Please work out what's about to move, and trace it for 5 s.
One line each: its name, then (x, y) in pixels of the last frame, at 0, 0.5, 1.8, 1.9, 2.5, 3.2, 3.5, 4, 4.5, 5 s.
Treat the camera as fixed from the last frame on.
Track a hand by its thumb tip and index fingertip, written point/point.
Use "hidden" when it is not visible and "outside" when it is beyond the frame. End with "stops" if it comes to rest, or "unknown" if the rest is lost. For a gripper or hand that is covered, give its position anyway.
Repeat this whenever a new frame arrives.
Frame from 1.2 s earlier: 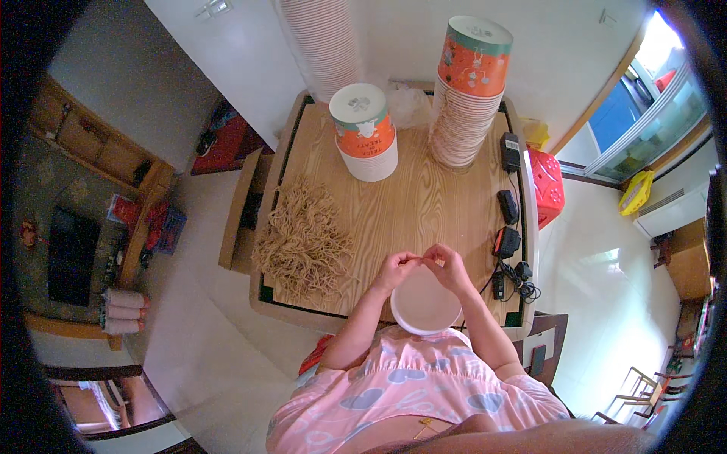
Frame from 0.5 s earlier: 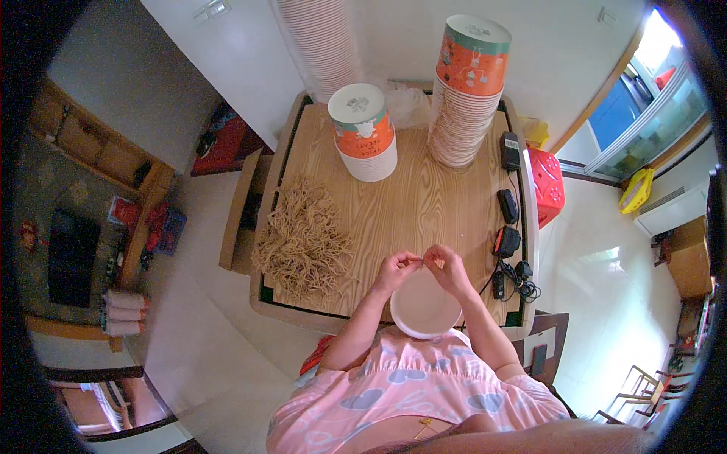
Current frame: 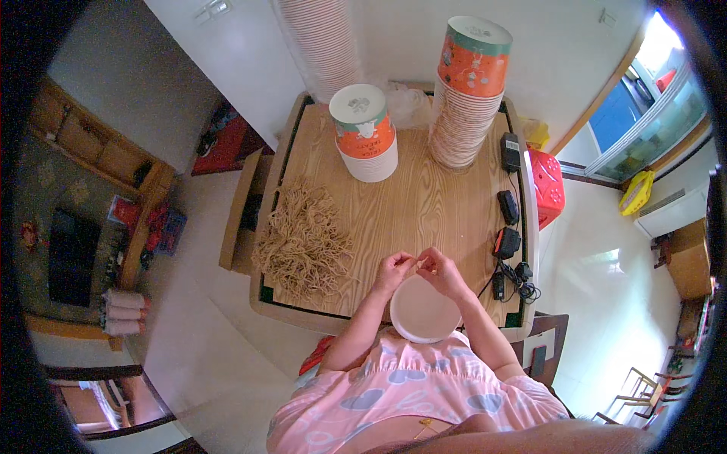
tan twine string: (417, 260) (419, 260) (428, 254) (427, 254) (425, 256) (427, 260) (423, 260) (420, 265) (426, 273) (427, 285)
left hand: (414, 260)/(414, 261) (417, 258)/(416, 259) (425, 257)/(420, 254) (424, 255)/(420, 253) (418, 243)/(414, 243) (423, 260)/(420, 256) (422, 262)/(418, 260) (411, 257)/(411, 258) (419, 272)/(420, 270) (424, 283)/(422, 283)
right hand: (421, 271)/(423, 262) (421, 262)/(425, 266) (426, 261)/(432, 261) (425, 261)/(431, 261) (425, 263)/(425, 267) (429, 259)/(429, 265) (427, 262)/(426, 269) (429, 273)/(429, 275) (433, 282)/(435, 277) (433, 293)/(433, 288)

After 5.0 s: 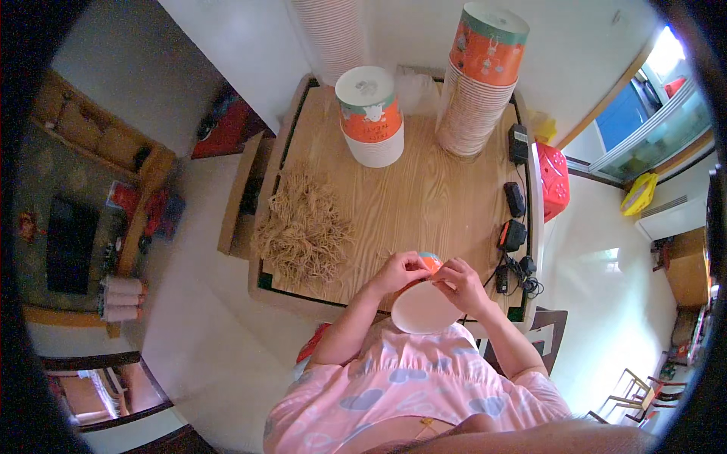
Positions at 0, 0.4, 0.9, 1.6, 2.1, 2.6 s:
orange and green paper bucket: (426, 300) (427, 300) (427, 300) (425, 301) (431, 267) (409, 281)
left hand: (428, 274)/(426, 273) (426, 279)/(428, 277) (427, 277)/(426, 275) (426, 276)/(423, 272) (407, 244)/(404, 242) (413, 252)/(412, 249)
right hand: (438, 284)/(438, 279) (439, 289)/(438, 282) (439, 287)/(438, 280) (439, 287)/(438, 278) (464, 260)/(462, 243) (438, 309)/(446, 287)

